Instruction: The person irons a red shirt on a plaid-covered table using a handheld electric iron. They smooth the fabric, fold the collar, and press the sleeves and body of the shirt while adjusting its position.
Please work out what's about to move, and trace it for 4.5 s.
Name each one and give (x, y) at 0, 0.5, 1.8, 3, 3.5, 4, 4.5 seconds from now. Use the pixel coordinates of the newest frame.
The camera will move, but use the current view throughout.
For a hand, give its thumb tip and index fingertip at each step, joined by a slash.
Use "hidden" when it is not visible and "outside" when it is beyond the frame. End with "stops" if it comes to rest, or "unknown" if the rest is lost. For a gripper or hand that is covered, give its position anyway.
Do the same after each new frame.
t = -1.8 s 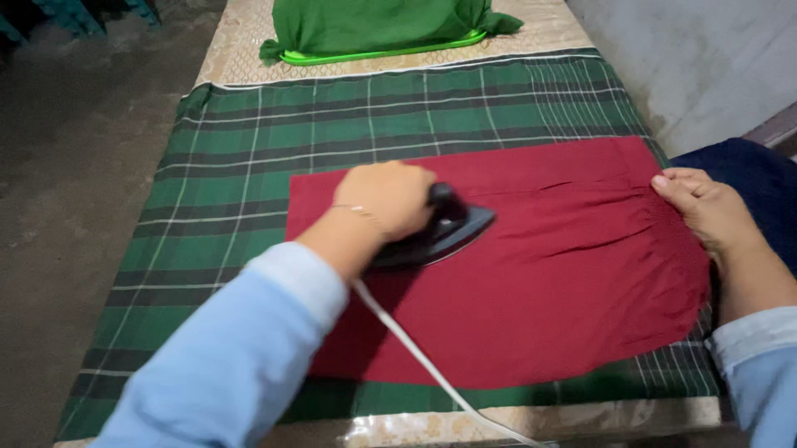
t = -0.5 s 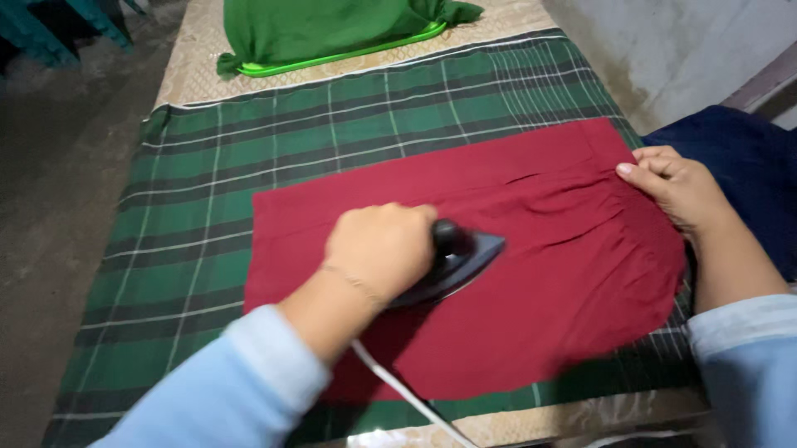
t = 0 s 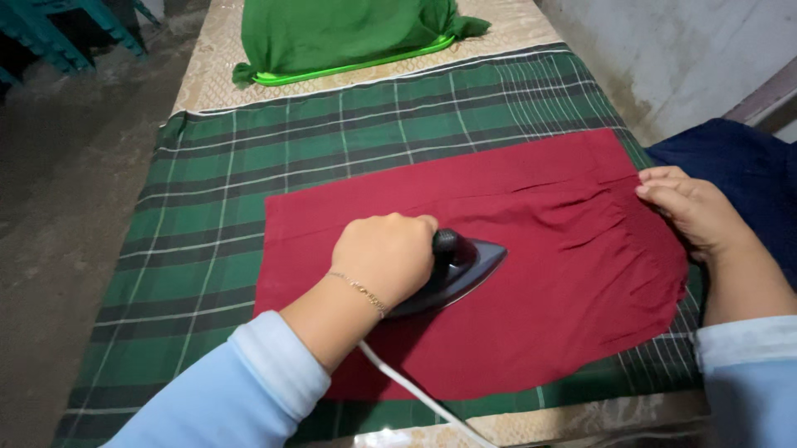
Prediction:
black electric iron with white cord: (436, 274) (501, 268) (521, 262) (529, 265) (419, 203) (499, 172) (513, 175)
red garment: (486, 284) (467, 253) (467, 249) (448, 232) (488, 265) (480, 255) (486, 247)
left hand: (426, 244)/(428, 244) (513, 228)/(499, 222) (547, 228)/(510, 216) (541, 225)/(518, 217) (411, 182)/(412, 168) (491, 149)/(496, 130) (514, 152)/(518, 137)
right hand: (642, 189)/(634, 192) (631, 207)/(638, 216) (636, 192)/(634, 192) (581, 141)/(610, 121) (626, 178)/(629, 185) (631, 177)/(636, 164) (623, 192)/(631, 162)

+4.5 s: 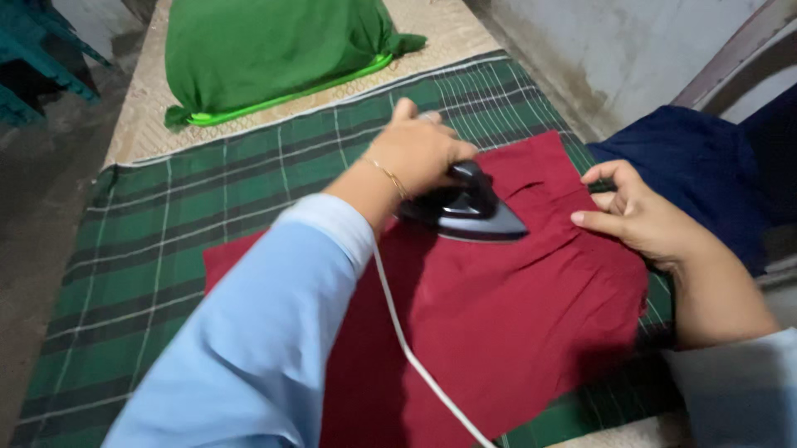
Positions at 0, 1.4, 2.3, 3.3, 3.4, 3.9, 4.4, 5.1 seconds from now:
black electric iron with white cord: (458, 208) (477, 207) (317, 264) (324, 328) (306, 367) (441, 353) (339, 409) (466, 348)
red garment: (442, 286) (448, 295) (436, 296) (448, 289) (450, 292) (434, 272) (441, 290) (412, 276)
left hand: (456, 183)/(457, 167) (458, 183)/(458, 176) (305, 234)/(293, 231) (298, 309)/(295, 309) (285, 343)/(277, 344) (461, 330)/(427, 312) (364, 388)/(332, 361) (492, 303)/(460, 297)
right hand: (575, 215)/(581, 179) (575, 214)/(583, 186) (579, 208)/(588, 183) (589, 200)/(599, 172) (590, 207)/(596, 177) (589, 207)/(592, 182) (601, 211)/(604, 180) (584, 196)/(584, 193)

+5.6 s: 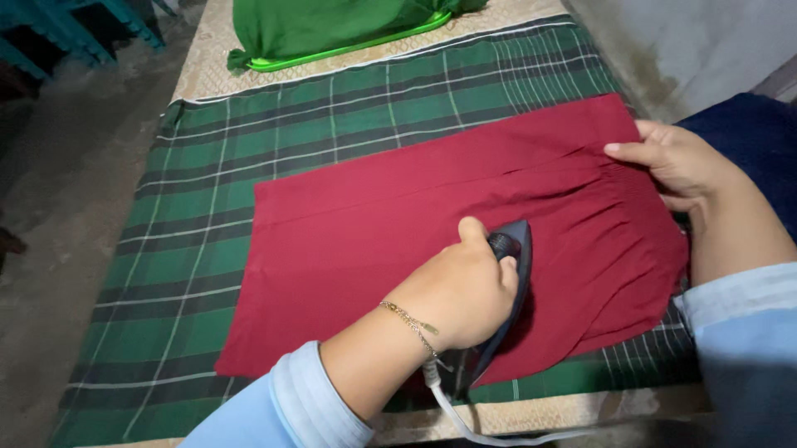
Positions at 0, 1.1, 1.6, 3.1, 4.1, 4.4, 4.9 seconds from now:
black electric iron with white cord: (493, 301) (531, 259) (526, 262) (346, 340) (338, 346) (386, 346) (444, 355)
red garment: (448, 236) (440, 227) (441, 222) (461, 240) (433, 241) (433, 237) (440, 235)
left hand: (509, 256)/(473, 254) (547, 206)/(537, 187) (552, 218)/(536, 205) (381, 330)/(399, 292) (364, 342)/(390, 302) (418, 343)/(441, 303) (484, 355)/(497, 316)
right hand: (609, 143)/(592, 133) (595, 153)/(587, 131) (606, 189)/(592, 156) (688, 230)/(703, 211) (633, 300)/(613, 302) (667, 279)/(649, 282) (683, 244)/(702, 240)

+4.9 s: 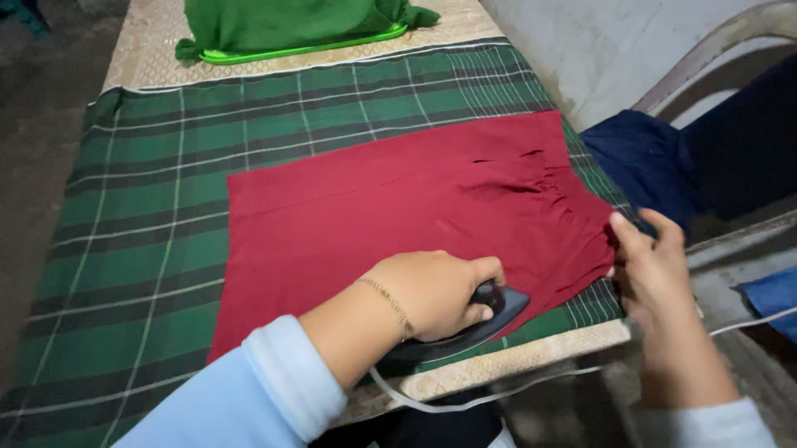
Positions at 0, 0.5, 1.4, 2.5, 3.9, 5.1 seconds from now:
black electric iron with white cord: (455, 321) (503, 295) (527, 266) (440, 278) (529, 224) (505, 278)
red garment: (417, 230) (417, 229) (421, 230) (425, 228) (421, 220) (423, 215)
left hand: (491, 313)/(494, 282) (536, 277)/(524, 253) (559, 253)/(543, 232) (467, 261)/(447, 238) (555, 186)/(530, 179) (554, 261)/(546, 242)
right hand: (616, 219)/(627, 216) (618, 206)/(615, 211) (614, 211)/(611, 211) (567, 190)/(580, 206) (582, 185)/(578, 187) (617, 191)/(617, 185)

